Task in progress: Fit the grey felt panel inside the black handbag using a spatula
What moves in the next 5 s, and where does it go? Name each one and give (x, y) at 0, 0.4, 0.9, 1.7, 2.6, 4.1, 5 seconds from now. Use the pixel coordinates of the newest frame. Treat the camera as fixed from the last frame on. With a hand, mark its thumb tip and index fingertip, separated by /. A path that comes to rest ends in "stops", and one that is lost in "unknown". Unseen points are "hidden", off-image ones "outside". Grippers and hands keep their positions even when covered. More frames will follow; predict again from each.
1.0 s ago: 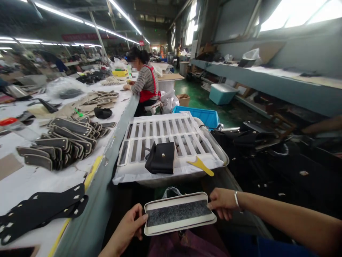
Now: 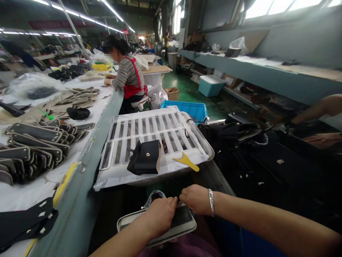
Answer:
grey felt panel with cream border: (157, 227) (156, 225) (159, 221) (158, 221) (153, 221) (156, 222) (156, 221)
black handbag with wrapped handle: (157, 219) (156, 217) (158, 213) (156, 215) (151, 216) (157, 215) (156, 216)
left hand: (170, 213)/(178, 199) (173, 211)/(177, 196) (167, 207)/(172, 201) (143, 217)/(154, 206) (117, 225)/(129, 213) (178, 223)/(177, 226) (156, 232)/(156, 238)
right hand: (186, 204)/(185, 203) (181, 200)/(184, 200) (178, 203)/(178, 201) (160, 205)/(158, 208) (127, 214)/(131, 217) (193, 221)/(192, 228) (181, 246)/(172, 225)

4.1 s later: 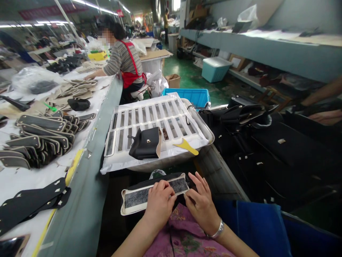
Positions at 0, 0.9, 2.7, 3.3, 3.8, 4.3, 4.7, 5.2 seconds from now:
grey felt panel with cream border: (155, 194) (155, 193) hidden (178, 189) (169, 186) (168, 185) (168, 189) (169, 194)
black handbag with wrapped handle: (156, 188) (155, 189) hidden (164, 184) (164, 181) (163, 180) (164, 184) (164, 188)
yellow plastic spatula: (186, 146) (186, 146) (186, 146) (204, 165) (195, 178) (192, 176) (192, 177) (194, 182)
left hand: (174, 195)/(174, 197) (154, 201)/(155, 206) unknown
right hand: (189, 193)/(187, 198) (178, 212)/(169, 197) (194, 155)/(192, 145) (209, 161)/(215, 166) (186, 165)/(192, 170) (179, 163)/(186, 169) (178, 164)/(185, 170) (180, 167)/(186, 174)

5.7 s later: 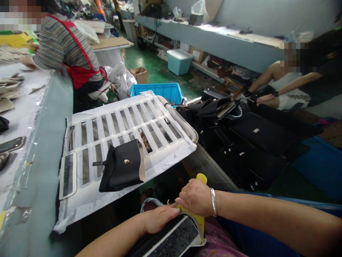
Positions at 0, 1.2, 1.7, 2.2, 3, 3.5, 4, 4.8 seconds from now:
grey felt panel with cream border: (171, 244) (161, 253) (167, 253) outside outside outside outside outside
black handbag with wrapped handle: (163, 236) (162, 253) outside outside (148, 255) (144, 251) (139, 252) (146, 254)
yellow plastic spatula: (196, 203) (224, 217) (235, 239) (228, 237) (217, 232) (209, 234) (204, 234) (216, 198)
left hand: (179, 208)/(191, 211) (185, 211)/(190, 207) (185, 210)/(186, 200) (192, 241)/(183, 197) (182, 238)/(187, 198) (181, 240)/(188, 204) (184, 243)/(183, 200) (191, 247)/(177, 204)
right hand: (176, 199)/(186, 202) (213, 202)/(217, 219) (230, 232)/(212, 222) (220, 237)/(218, 230) (204, 231)/(206, 229) (199, 227)/(203, 225) (190, 224)/(193, 225) (206, 195)/(200, 187)

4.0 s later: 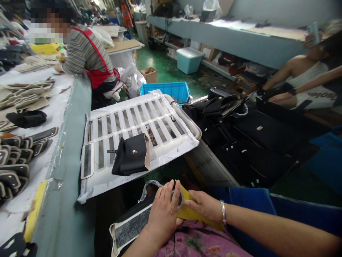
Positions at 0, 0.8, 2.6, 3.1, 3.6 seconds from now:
grey felt panel with cream border: (142, 223) (146, 222) (162, 210) (151, 213) (147, 222)
black handbag with wrapped handle: (142, 216) (147, 218) (161, 202) (152, 210) (147, 227)
yellow plastic spatula: (196, 210) (205, 178) (108, 221) (133, 208) (158, 210)
left hand: (179, 216)/(179, 182) (184, 219)/(175, 185) (127, 244)/(128, 230) (108, 228)/(119, 212) (107, 236)/(121, 216)
right hand: (184, 201)/(187, 203) (197, 174)/(194, 170) (91, 248)/(106, 227) (112, 217)/(126, 210) (146, 208)/(155, 207)

